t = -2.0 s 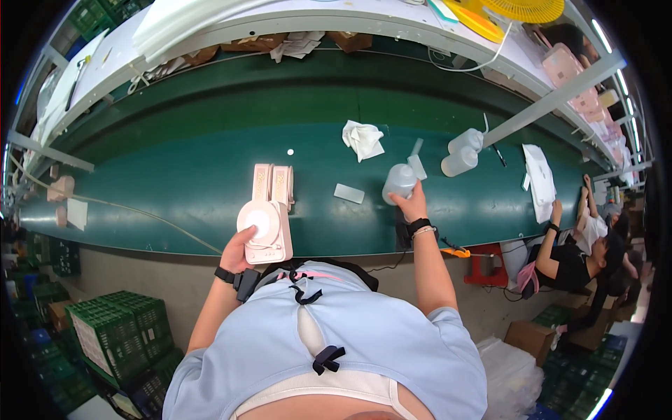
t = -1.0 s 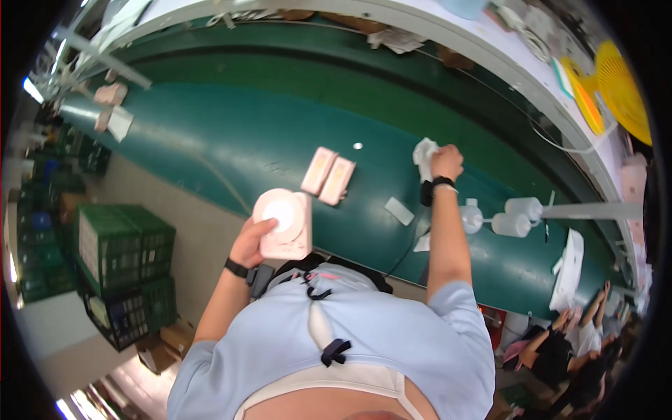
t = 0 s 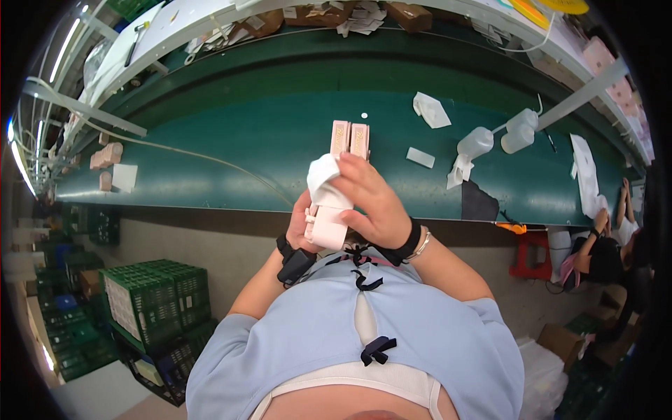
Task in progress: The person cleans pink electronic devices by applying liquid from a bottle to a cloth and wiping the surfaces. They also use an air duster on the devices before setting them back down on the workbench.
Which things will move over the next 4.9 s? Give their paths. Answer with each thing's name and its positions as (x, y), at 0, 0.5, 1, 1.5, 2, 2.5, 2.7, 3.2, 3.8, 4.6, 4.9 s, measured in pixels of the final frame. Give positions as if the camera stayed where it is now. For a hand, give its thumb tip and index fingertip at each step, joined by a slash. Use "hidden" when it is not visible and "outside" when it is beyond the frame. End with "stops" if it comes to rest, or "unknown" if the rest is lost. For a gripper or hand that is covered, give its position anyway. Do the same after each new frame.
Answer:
pink electronic device: (329, 213) (333, 199) (361, 216) (410, 181) (373, 217) (364, 204) (367, 201) (381, 199) (386, 186) (381, 179) (372, 185)
white wiping cloth: (327, 181) (306, 238) (378, 196) (451, 244) hidden hidden hidden hidden hidden hidden (437, 155)
white rectangular buffing block: (420, 157) (420, 157) (420, 157) (420, 157) (420, 157) (417, 176) (419, 173) (450, 158) (447, 157) (443, 160) (439, 124)
left hand: (307, 183)/(339, 180) (312, 182)/(345, 181) (347, 179)/(385, 184) (393, 170)/(419, 165) (352, 208)/(380, 186) (337, 194)/(367, 180) (341, 187)/(370, 176) (349, 180)/(380, 170) (361, 168)/(390, 161) (354, 160)/(379, 151) (340, 166)/(370, 157)
right hand: (348, 198)/(341, 179) (333, 245)/(322, 228) (392, 221)/(383, 193) (456, 250)/(447, 246) (420, 161)/(425, 152) (423, 190)/(421, 178) (421, 185)/(416, 168) (446, 191)/(428, 167) (452, 195)/(432, 172) (453, 192)/(434, 171) (442, 152)/(429, 129)

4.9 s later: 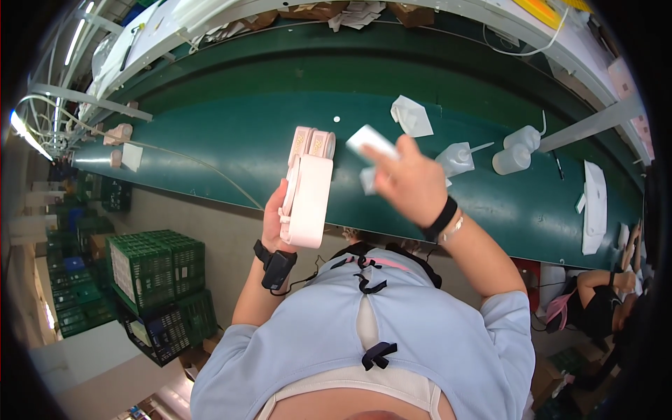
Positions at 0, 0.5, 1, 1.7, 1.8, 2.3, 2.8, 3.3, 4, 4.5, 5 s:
pink electronic device: (308, 201) (318, 202) (337, 190) (360, 213) (361, 215) (358, 205) (379, 203) (405, 221) (396, 204) (403, 194) (387, 184)
white wiping cloth: (369, 181) (402, 165) (314, 232) (437, 194) (411, 187) (379, 190) (435, 197) (449, 240) (424, 209) (413, 248) (459, 273)
white rectangular buffing block: (373, 146) (396, 159) (408, 167) stops
left hand: (277, 180)/(309, 173) (290, 182)/(321, 176) (319, 177)/(347, 170) (361, 235)/(349, 192) (363, 236)/(352, 195) (349, 230)/(348, 175) (391, 179)/(413, 213) (385, 183)/(415, 196) (370, 172)/(411, 182) (369, 171)/(416, 174) (368, 166)/(413, 173)
right hand: (382, 176)/(365, 150) (406, 156)/(407, 149) (335, 261)/(315, 238) (452, 169)/(445, 158) (423, 192)/(416, 177) (412, 221)/(398, 208) (426, 203)/(422, 171) (441, 197)/(433, 194) (402, 275)/(404, 226) (429, 276)/(419, 267) (473, 255)/(471, 252)

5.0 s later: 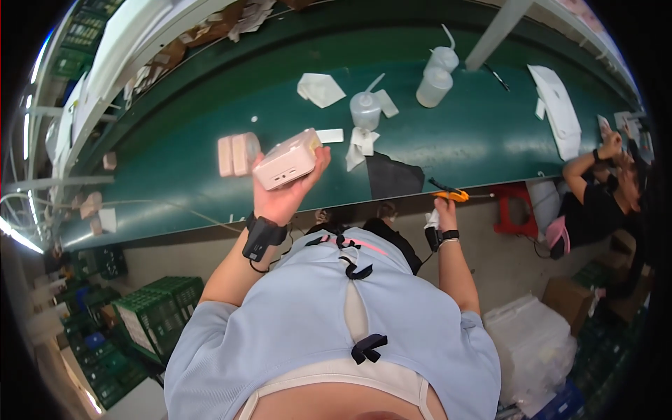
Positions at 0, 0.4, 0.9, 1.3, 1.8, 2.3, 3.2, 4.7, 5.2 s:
pink electronic device: (287, 160) (283, 175) (235, 226) (262, 274) (265, 270) (280, 207) (363, 179) (523, 125) (523, 125)
pink electronic device: (246, 153) (246, 153) (246, 153) (246, 153) (246, 153) (246, 153) (246, 153) (251, 150) (259, 195)
white wiping cloth: (432, 220) (445, 206) hidden hidden hidden hidden (396, 239) (432, 219) (415, 177)
orange air duster gun: (452, 194) (465, 189) (346, 217) (336, 210) (352, 233) (440, 187) (439, 200) (443, 200) (430, 144)
left hand: (262, 150)/(309, 139) (254, 167)/(288, 157) (241, 216)/(223, 214) (272, 289)/(261, 247) (264, 276)/(261, 252) (255, 219)/(283, 179) (345, 190)/(362, 168) (257, 157)/(239, 138) (255, 197)/(253, 182)
right hand: (438, 198)/(437, 195) (456, 191)/(458, 185) (357, 226)/(364, 215) (349, 215)/(353, 203) (367, 237)/(370, 224) (425, 189)/(429, 183) (374, 210)/(377, 191) (427, 203)/(428, 200) (419, 170)/(413, 152)

